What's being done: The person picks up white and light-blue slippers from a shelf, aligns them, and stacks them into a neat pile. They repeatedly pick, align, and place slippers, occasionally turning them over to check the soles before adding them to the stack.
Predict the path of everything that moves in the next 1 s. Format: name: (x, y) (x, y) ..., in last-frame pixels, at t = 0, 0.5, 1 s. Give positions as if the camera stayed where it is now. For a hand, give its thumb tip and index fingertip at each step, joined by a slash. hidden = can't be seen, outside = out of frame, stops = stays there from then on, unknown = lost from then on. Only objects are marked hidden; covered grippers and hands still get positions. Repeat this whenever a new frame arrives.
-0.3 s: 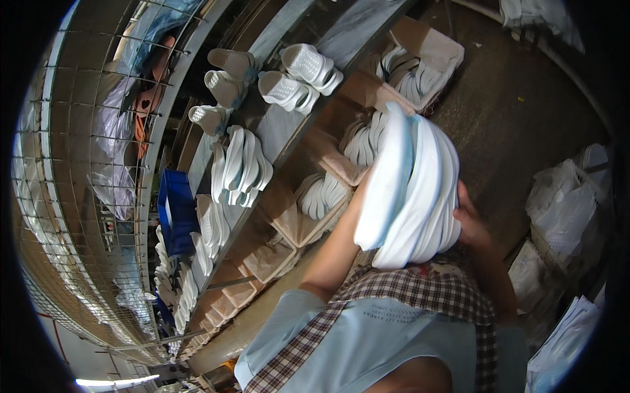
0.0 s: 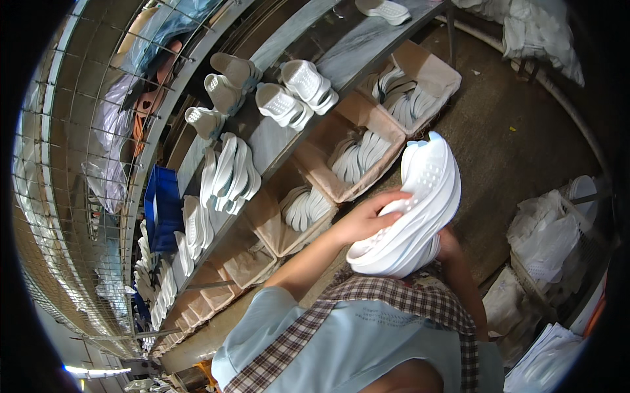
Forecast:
stack of white and light-blue slipper soles: (413, 209) (389, 84) (356, 51)
left hand: (400, 217)/(410, 199) (339, 79)/(366, 76) (345, 59)/(337, 57)
right hand: (432, 220)/(426, 203) (418, 78)/(418, 73) (359, 31)/(366, 23)

